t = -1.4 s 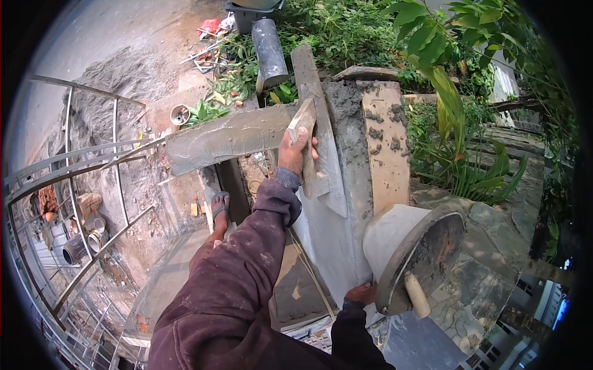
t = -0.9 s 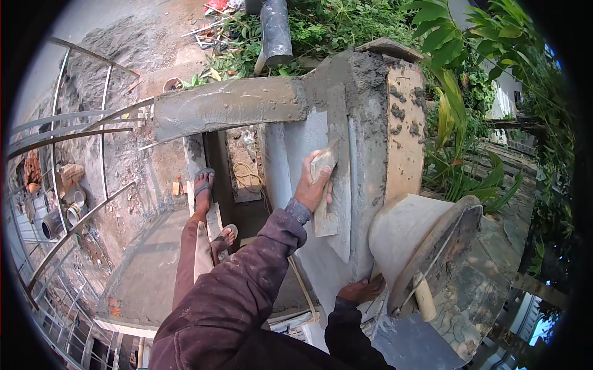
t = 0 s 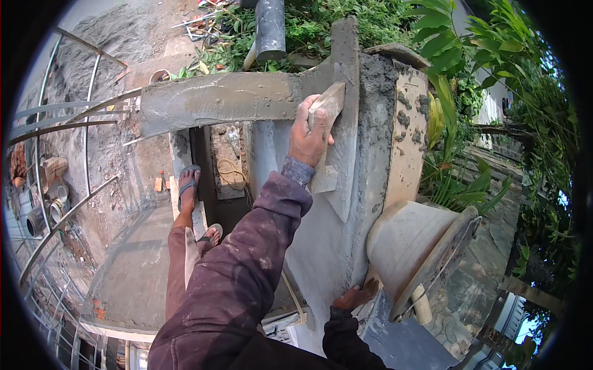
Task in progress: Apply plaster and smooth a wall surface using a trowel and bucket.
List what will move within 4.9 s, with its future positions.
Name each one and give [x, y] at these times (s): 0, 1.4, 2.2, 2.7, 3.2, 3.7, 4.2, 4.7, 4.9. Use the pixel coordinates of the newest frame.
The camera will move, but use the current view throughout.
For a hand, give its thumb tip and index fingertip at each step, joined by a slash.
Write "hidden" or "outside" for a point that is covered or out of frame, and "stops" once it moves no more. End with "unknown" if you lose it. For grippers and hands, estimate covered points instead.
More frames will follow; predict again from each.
long wooden plastering float: [340, 120] [326, 198] [309, 219] [317, 160] [315, 114] [296, 163] [284, 108] [234, 107] [183, 111]
left hand: [325, 109]/[320, 99] [317, 196]/[313, 184] [300, 203]/[299, 197] [308, 147]/[305, 141] [303, 100]/[302, 97] [295, 168]/[284, 153] [293, 112]/[286, 91] [240, 110]/[229, 96] [187, 115]/[176, 100]

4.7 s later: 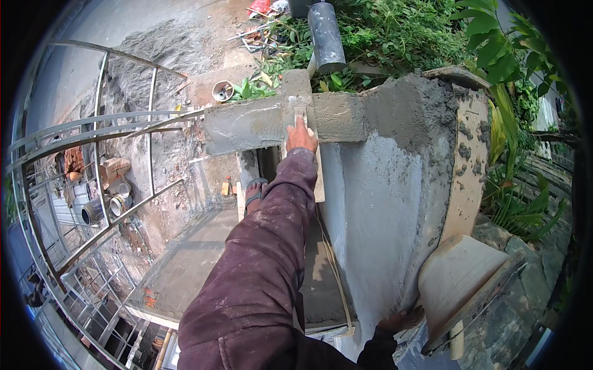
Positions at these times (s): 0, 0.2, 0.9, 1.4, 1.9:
long wooden plastering float: [301, 128] [250, 130] [261, 134] [291, 130] [203, 145]
left hand: [307, 131]/[295, 117] [255, 134]/[242, 120] [260, 129]/[248, 117] [300, 134]/[285, 118] [201, 142]/[187, 137]

